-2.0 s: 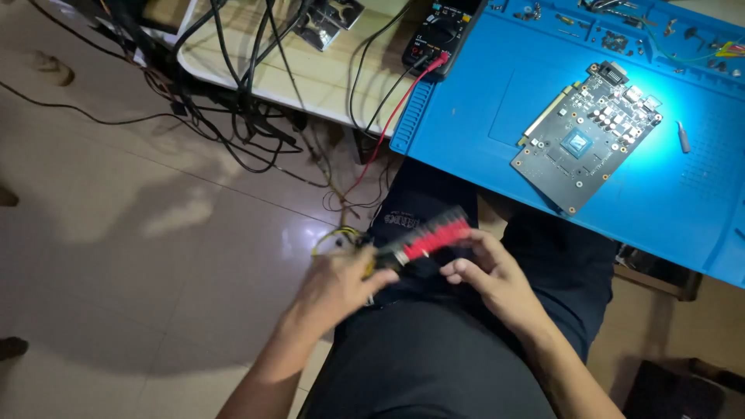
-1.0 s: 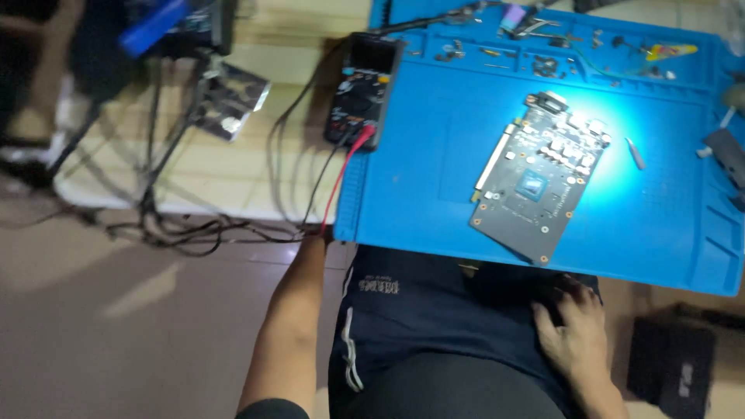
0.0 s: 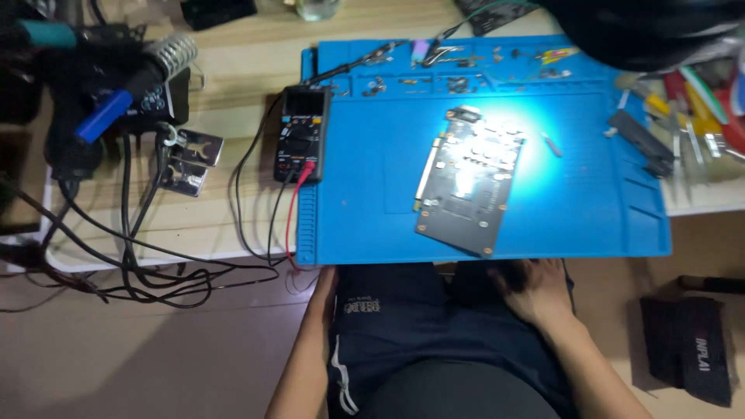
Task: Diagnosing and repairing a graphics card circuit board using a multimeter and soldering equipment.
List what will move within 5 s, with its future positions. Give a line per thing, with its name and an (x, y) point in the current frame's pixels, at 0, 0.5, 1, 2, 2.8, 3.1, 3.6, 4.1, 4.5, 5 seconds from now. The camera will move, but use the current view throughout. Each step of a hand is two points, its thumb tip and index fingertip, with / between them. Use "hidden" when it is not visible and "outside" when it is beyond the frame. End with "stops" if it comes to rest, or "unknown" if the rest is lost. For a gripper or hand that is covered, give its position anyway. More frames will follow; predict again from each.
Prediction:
left hand: (335, 280)/(340, 260) (392, 338)/(383, 299) (436, 275)/(440, 259) (441, 186)/(423, 162) (437, 178)/(428, 158) (548, 85)/(536, 37) (668, 2)/outside outside (406, 60)/(410, 76) (451, 75)/(448, 74)
right hand: (489, 273)/(505, 250) (498, 241)/(498, 230) (492, 286)/(511, 275) (484, 153)/(493, 137) (484, 150)/(490, 137) (483, 156)/(503, 131) (487, 159)/(509, 135) (488, 158)/(500, 138) (489, 154)/(494, 138) (491, 158)/(488, 131)

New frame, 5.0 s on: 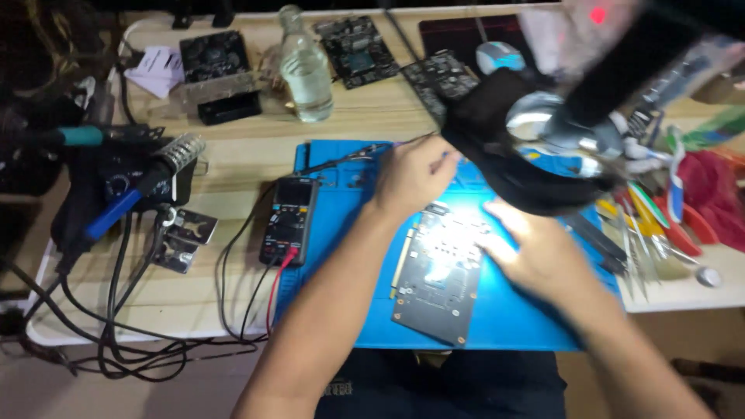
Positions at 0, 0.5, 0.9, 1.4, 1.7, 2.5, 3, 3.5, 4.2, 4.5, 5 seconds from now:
white computer mouse with colored lights: (501, 58) (511, 68) (520, 60) (535, 59) (530, 60) stops
left hand: (454, 154)/(452, 153) (473, 164)/(463, 167) (476, 154)/(470, 159) (476, 156)/(465, 165) (475, 153)/(461, 165) (477, 158)/(461, 170) stops
right hand: (489, 239)/(487, 212) (505, 75)/(528, 36) (501, 66)/(518, 31) (512, 67)/(526, 36) stops

